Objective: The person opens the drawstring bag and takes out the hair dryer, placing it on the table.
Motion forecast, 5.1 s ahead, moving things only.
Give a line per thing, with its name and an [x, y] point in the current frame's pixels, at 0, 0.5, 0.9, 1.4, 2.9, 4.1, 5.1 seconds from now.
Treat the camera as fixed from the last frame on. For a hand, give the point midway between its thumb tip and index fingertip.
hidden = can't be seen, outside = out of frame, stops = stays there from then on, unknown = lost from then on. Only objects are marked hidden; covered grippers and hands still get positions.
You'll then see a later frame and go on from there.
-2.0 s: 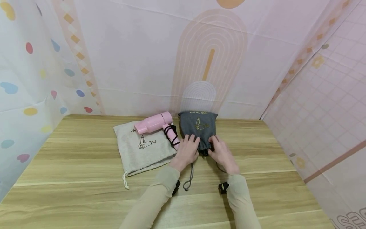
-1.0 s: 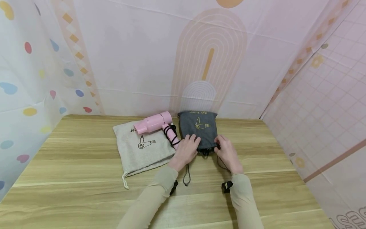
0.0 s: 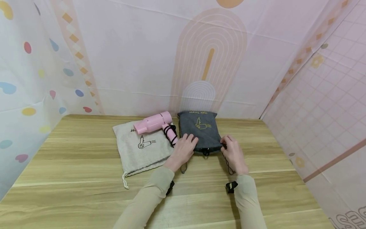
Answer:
dark gray drawstring bag: [201, 131] [202, 131] [202, 131] [201, 132] [201, 131] [214, 144] [215, 145]
right hand: [212, 145] [216, 144] [218, 145] [213, 146] [201, 142] [222, 146] [225, 152]

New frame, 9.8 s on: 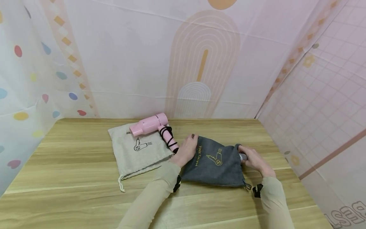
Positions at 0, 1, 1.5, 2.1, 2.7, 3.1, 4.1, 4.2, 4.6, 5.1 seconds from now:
left hand: [188, 140] [185, 143] [200, 164] [197, 174] [190, 172] [189, 172] [203, 142] [202, 142] [194, 142] [194, 141]
right hand: [231, 158] [233, 159] [233, 159] [233, 159] [236, 158] [238, 158] [237, 157] [237, 157] [239, 159] [242, 161]

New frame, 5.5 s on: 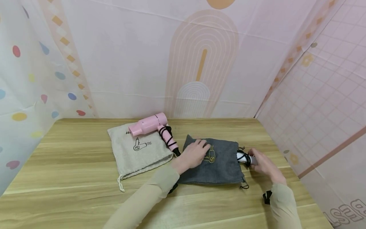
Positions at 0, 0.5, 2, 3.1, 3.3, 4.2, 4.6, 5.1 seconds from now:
left hand: [200, 150] [199, 176] [191, 168] [202, 171] [203, 171] [201, 171] [201, 170] [199, 168]

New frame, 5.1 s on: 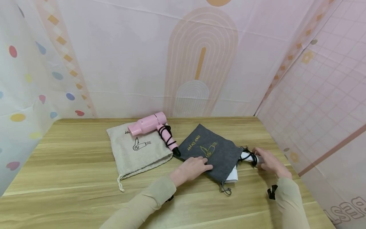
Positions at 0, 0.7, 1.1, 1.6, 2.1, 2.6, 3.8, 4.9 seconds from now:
dark gray drawstring bag: [209, 155] [208, 152] [209, 152] [208, 152] [209, 151] [208, 150] [202, 143] [206, 142]
white hair dryer: [241, 161] [236, 167] [236, 166] [235, 167] [236, 167] [238, 168] [234, 145] [224, 124]
left hand: [199, 167] [196, 166] [197, 171] [201, 166] [201, 165] [199, 162] [201, 160] [194, 156]
right hand: [245, 158] [246, 158] [247, 158] [248, 159] [251, 159] [253, 160] [248, 153] [232, 144]

